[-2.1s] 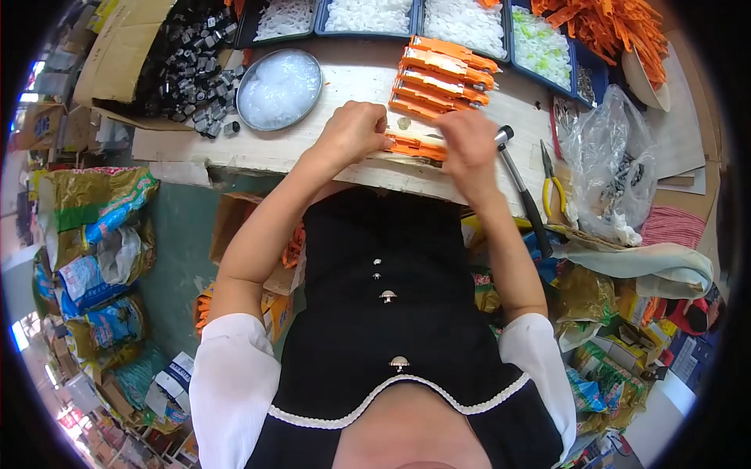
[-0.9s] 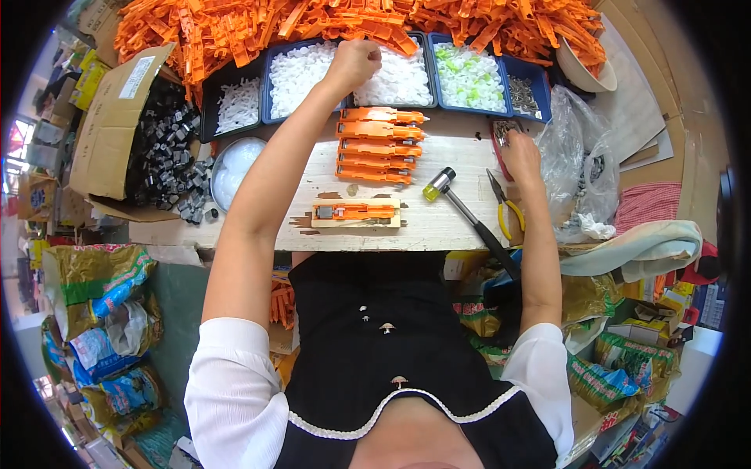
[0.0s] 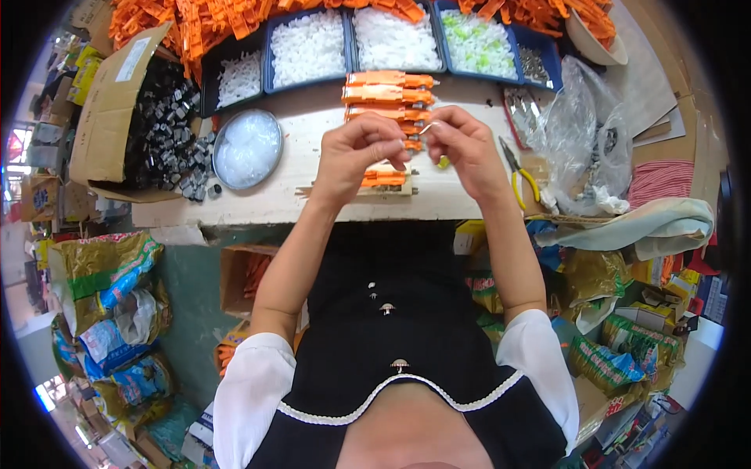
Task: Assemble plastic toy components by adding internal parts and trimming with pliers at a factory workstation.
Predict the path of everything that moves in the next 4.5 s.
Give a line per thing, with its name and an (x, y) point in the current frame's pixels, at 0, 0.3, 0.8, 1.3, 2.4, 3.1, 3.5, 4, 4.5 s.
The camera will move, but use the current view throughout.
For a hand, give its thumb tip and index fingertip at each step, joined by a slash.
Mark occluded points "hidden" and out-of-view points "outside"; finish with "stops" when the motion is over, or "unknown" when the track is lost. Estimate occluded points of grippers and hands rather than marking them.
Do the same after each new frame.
orange plastic toy housing: (375, 178) (375, 178) (375, 178) (375, 178) (375, 178) (375, 178) (375, 178) (375, 178) (359, 180)
small white plastic wheel: (402, 140) (379, 170) (369, 183) hidden hidden hidden hidden (332, 232) (349, 179)
thin bent metal strip: (426, 129) (384, 166) (373, 179) hidden hidden hidden hidden (335, 233) hidden
left hand: (397, 147)/(397, 139) (376, 178)/(375, 172) (367, 193)/(364, 186) (360, 198)/(361, 193) (257, 306)/(258, 307) (274, 277)/(276, 278) (290, 261)/(290, 262) (329, 236)/(329, 234) (347, 184)/(343, 169)
right hand: (438, 125)/(430, 123) (390, 156)/(388, 161) (376, 167)/(378, 174) (366, 174)/(370, 180) (253, 293)/(259, 294) (274, 270)/(276, 269) (293, 252)/(292, 251) (344, 235)/(344, 230) (372, 181)/(372, 177)

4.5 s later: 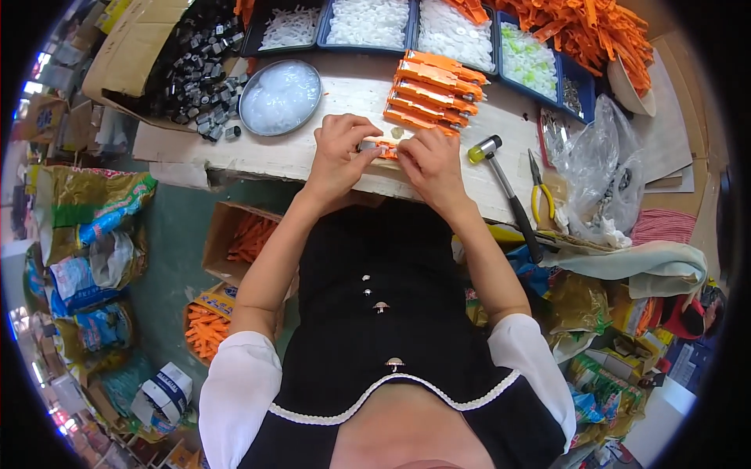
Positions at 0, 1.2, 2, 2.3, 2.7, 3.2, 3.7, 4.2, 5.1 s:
orange plastic toy housing: (392, 151) (416, 153) (416, 153) (416, 153) (416, 153) (416, 153) (416, 153) (416, 153) (395, 151)
small white plastic gear: hidden hidden hidden hidden (502, 107) (458, 131) (441, 140) (424, 133) hidden
small thin metal piece: hidden hidden hidden hidden (518, 122) (466, 130) (448, 142) (427, 137) hidden
left hand: (378, 152)/(378, 136) (504, 64)/(500, 53) (508, 42)/(508, 42) (512, 40)/(517, 37) (499, 103)/(502, 96) (451, 130)/(455, 125) (433, 140)/(438, 134) (414, 133)/(415, 128) (389, 158)/(387, 153)
right hand: (402, 156)/(404, 152) (550, 127)/(554, 123) (548, 133)/(544, 131) (555, 138)/(554, 135) (528, 124)/(531, 120) (476, 133)/(477, 128) (453, 136)/(452, 135) (436, 144)/(438, 136) (404, 157)/(408, 154)

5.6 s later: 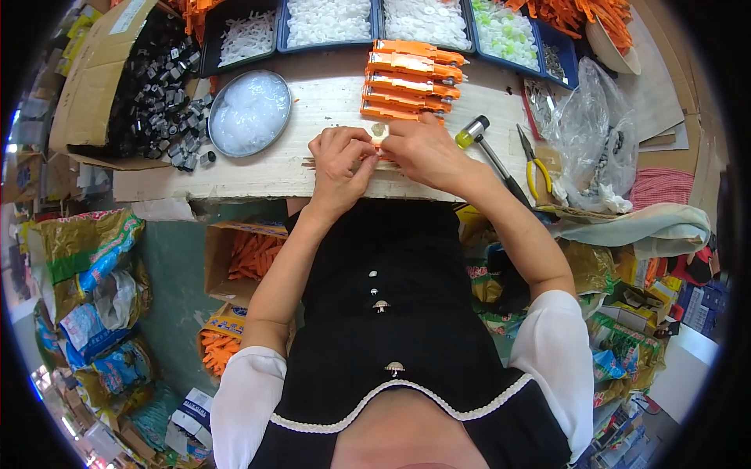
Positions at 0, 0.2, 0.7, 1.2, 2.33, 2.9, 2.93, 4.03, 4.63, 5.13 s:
gray metal rod: hidden hidden hidden hidden hidden (568, 130) (545, 129) (364, 148) (385, 156) (411, 150)
small white plastic pin: hidden hidden hidden hidden (241, 125) (253, 133) (250, 133) (349, 150) (369, 158) (382, 149)
left hand: (373, 158)/(372, 153) (378, 156)/(376, 146) (378, 158)/(377, 154) (303, 71)/(298, 58) (244, 129)/(242, 121) (256, 140)/(256, 132) (254, 140)/(253, 132) (345, 148)/(347, 140) (364, 142)/(371, 141) (378, 156)/(375, 141)
right hand: (398, 156)/(394, 149) (474, 132)/(476, 125) (584, 161)/(586, 157) (587, 147)/(593, 137) (593, 139)/(595, 132) (567, 136)/(573, 123) (545, 135)/(549, 118) (379, 157)/(374, 141) (406, 164)/(398, 153) (430, 155)/(428, 154)

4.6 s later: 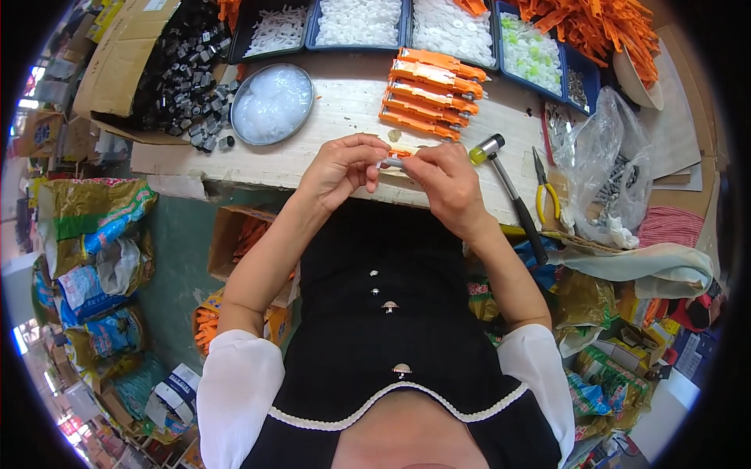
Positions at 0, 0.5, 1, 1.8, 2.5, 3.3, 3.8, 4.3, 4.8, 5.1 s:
yellow-faced mallet with black handle: (515, 198) (515, 198) (515, 198) (515, 198) (515, 198) (515, 198) (515, 198) (515, 198) (516, 197) (495, 203)
orange plastic toy housing: hidden (403, 158) (403, 159) (404, 161) (402, 162) (403, 169) (400, 155) (384, 160) (402, 163) (403, 163)
orange plastic toy cover: hidden hidden hidden hidden hidden hidden (437, 120) (384, 154) (403, 157) (404, 158)
gray metal rod: (395, 163) (423, 160) (421, 162) (421, 162) (425, 161) (425, 161) (425, 161) hidden hidden hidden
small white plastic pin: (381, 163) (396, 156) (397, 156) (401, 156) hidden hidden (400, 153) hidden hidden hidden
left hand: (379, 147)/(386, 147) (392, 162)/(390, 147) (396, 164)/(393, 147) (392, 163)/(393, 160) (391, 168)/(393, 163) (390, 173)/(392, 168) (387, 164)/(380, 133) (365, 163)/(366, 129) (358, 161)/(389, 159) (353, 158)/(398, 160)
right hand: (417, 173)/(410, 161) (442, 167)/(440, 166) (435, 167)/(435, 162) (430, 162)/(444, 166) (490, 16)/(498, 11) outside (451, 128)/(452, 109) (388, 165)/(387, 147) (501, 175)/(511, 161) (477, 180)/(478, 168)

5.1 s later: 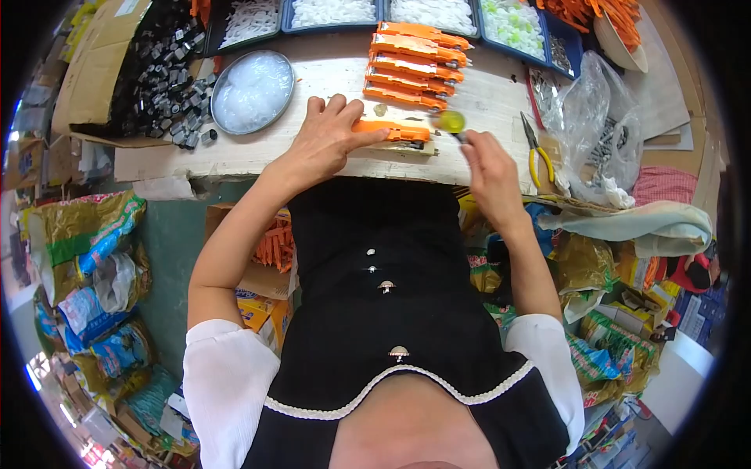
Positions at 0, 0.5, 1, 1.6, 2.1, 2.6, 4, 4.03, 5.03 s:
yellow-faced mallet with black handle: (489, 168) (471, 169) (468, 164) (448, 135) (430, 144) (512, 159) stops
yellow-handled pliers: (536, 151) (536, 151) (536, 151) (536, 151) (536, 151) (536, 151) (563, 128) (564, 127) (412, 180)
orange plastic toy housing: (391, 137) (390, 137) (380, 135) (374, 133) (369, 133) (394, 135) (368, 155) (367, 157) (353, 171)
orange plastic toy cover: (391, 131) (390, 131) (380, 130) (374, 129) (369, 131) (395, 133) (369, 153) (368, 154) (353, 169)
left hand: (339, 137)/(385, 135) (342, 132)/(385, 134) (349, 132)/(373, 104) (380, 163)/(390, 140) (399, 177)/(407, 157) (385, 142)/(401, 128) (371, 125)/(383, 115) (369, 125)/(382, 114) (373, 160)/(376, 141)
right hand: (468, 147)/(468, 135) (437, 145)/(441, 140) (419, 139)/(423, 135) (396, 108)/(406, 106) (383, 134)/(390, 126) (509, 138)/(515, 129) (571, 141)/(561, 130) (574, 140)/(563, 128) (407, 193)/(411, 182)

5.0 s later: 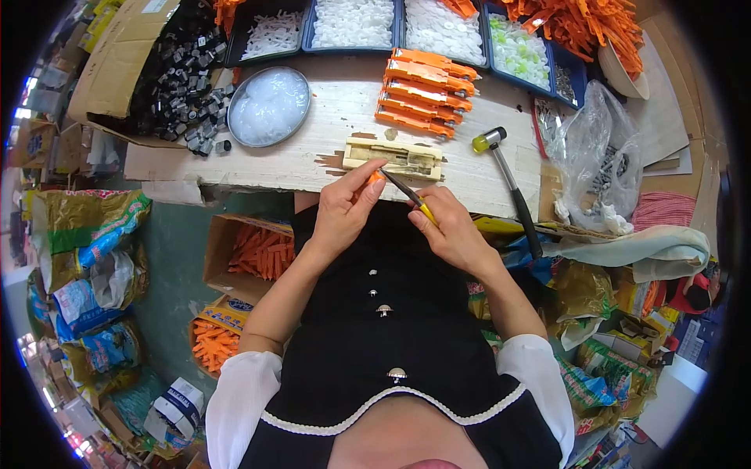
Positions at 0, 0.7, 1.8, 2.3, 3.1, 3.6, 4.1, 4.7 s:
yellow-handled pliers: (418, 203) (392, 223) hidden hidden (535, 182) stops
orange plastic toy housing: (363, 191) (329, 244) hidden hidden hidden hidden hidden hidden
orange plastic toy cover: (363, 190) (329, 243) hidden hidden hidden hidden hidden hidden
orange plastic half shell: hidden hidden hidden hidden (524, 52) (416, 161) (400, 156) (397, 155)
small dark metal block: hidden hidden hidden (222, 160) (229, 165) (319, 159) (336, 145) (361, 151)
left hand: (382, 182)/(385, 164) (337, 212)/(352, 218) (232, 154)/(225, 150) (229, 160)/(222, 150) (235, 168)/(227, 158) (314, 163)/(318, 152) (328, 145)/(333, 138) (359, 147)/(355, 146)
right hand: (413, 215)/(417, 206) (393, 236)/(401, 225) (482, 72)/(486, 68) outside (541, 56)/(544, 51) (373, 166)/(369, 149) (376, 181)/(357, 156) (411, 157)/(407, 151)

